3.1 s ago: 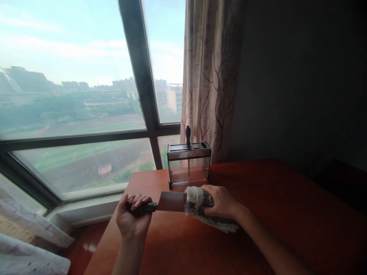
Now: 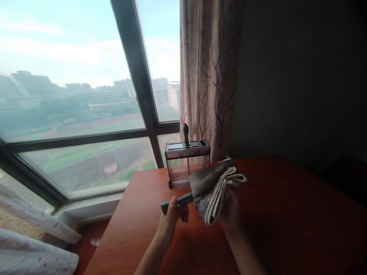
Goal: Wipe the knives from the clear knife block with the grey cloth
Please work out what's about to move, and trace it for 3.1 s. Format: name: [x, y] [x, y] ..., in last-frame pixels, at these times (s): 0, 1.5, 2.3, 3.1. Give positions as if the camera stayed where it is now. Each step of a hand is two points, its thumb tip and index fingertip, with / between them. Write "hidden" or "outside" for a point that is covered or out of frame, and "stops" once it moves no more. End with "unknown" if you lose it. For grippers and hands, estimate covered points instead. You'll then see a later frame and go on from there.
cleaver with black handle: [202, 183] [207, 185] [220, 187] [203, 180]
grey cloth: [219, 192] [211, 194] [237, 189] [223, 187]
left hand: [176, 197]/[186, 210] [188, 201]/[191, 218] [193, 205]/[200, 214] [183, 198]/[193, 211]
right hand: [226, 184]/[220, 179] [218, 186]/[211, 182] [248, 181]/[237, 176] [227, 187]/[224, 180]

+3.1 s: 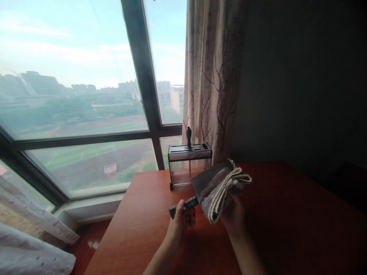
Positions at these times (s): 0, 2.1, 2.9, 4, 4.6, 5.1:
cleaver with black handle: [205, 183] [204, 186] [217, 188] [211, 184] [210, 185] [214, 184]
grey cloth: [224, 191] [236, 194] [227, 195] [209, 199] [201, 200] [206, 198]
left hand: [184, 200]/[194, 214] [180, 198]/[188, 209] [195, 207]/[198, 222] [190, 205]/[194, 197] [186, 201]/[193, 201] [195, 229]/[201, 204]
right hand: [228, 190]/[225, 184] [245, 184]/[237, 181] [235, 187]/[228, 184] [214, 194]/[207, 192] [204, 197]/[202, 192] [212, 192]/[207, 190]

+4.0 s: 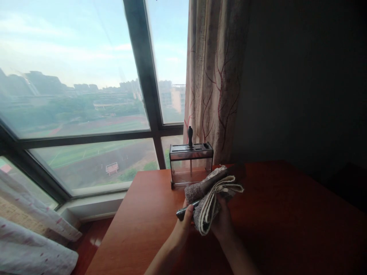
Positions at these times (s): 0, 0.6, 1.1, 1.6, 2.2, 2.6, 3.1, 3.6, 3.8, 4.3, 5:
cleaver with black handle: [212, 183] [211, 184] [215, 183] [205, 186] [188, 187] [177, 190] [187, 204] [176, 207] [174, 199] [180, 212] [181, 212]
grey cloth: [210, 199] [202, 199] [207, 197] [194, 201] [173, 194] [160, 192] [168, 198] [153, 198] [147, 198] [156, 199] [159, 199]
left hand: [191, 204]/[195, 196] [187, 200]/[194, 200] [196, 228]/[202, 203] [199, 216]/[194, 201] [164, 196]/[167, 184] [150, 188]/[156, 179] [167, 192]/[171, 188] unknown
right hand: [215, 193]/[208, 191] [205, 196]/[203, 191] [213, 192]/[208, 189] [203, 198]/[200, 194] [190, 205]/[191, 194] [192, 205]/[189, 213] [191, 222]/[188, 220] [186, 230]/[185, 235] [192, 212]/[194, 225] [190, 229]/[193, 237] [189, 229]/[194, 239]

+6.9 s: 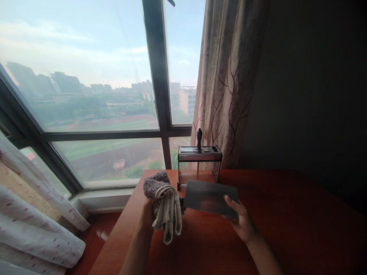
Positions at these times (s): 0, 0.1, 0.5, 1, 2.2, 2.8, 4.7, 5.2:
cleaver with black handle: [199, 196] [199, 197] [193, 199] [195, 199] [189, 211] [193, 208] [185, 202] [186, 205]
grey cloth: hidden [162, 206] [165, 201] [168, 195] hidden [171, 198] hidden [154, 196]
right hand: [226, 198]/[222, 198] [227, 197]/[224, 198] [220, 199]/[222, 208] [210, 208]/[205, 209] [196, 224]/[197, 234] [199, 222]/[196, 225] [201, 218]/[203, 236] [201, 220]/[199, 220]

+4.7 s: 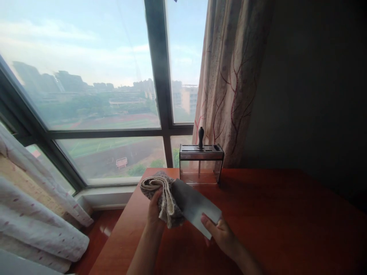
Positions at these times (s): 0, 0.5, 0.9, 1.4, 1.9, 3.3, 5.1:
cleaver with black handle: [186, 200] [187, 204] [194, 201] [192, 200] [196, 194] [188, 196] [180, 207]
grey cloth: hidden [155, 194] [173, 197] [162, 193] [173, 197] [160, 199] hidden
right hand: [202, 217]/[204, 234] [202, 218]/[200, 219] [205, 215]/[202, 218] [208, 215]/[206, 214] [213, 205]/[215, 217] [209, 208]/[212, 225] [197, 223]/[196, 231]

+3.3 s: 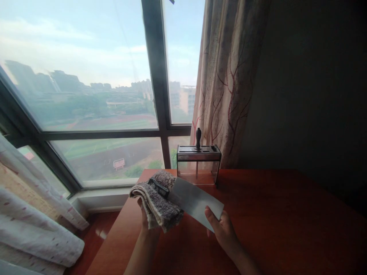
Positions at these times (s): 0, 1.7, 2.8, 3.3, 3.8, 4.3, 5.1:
cleaver with black handle: [186, 197] [178, 208] [199, 196] [196, 198] [196, 192] [191, 212] [189, 193]
grey cloth: [158, 201] hidden [162, 203] [164, 199] [165, 196] [167, 195] [162, 195]
right hand: [207, 209]/[210, 227] [194, 225]/[194, 233] [229, 199]/[226, 204] [226, 198]/[224, 207] [219, 200]/[219, 215] [200, 225]/[201, 232] [210, 203]/[212, 218]

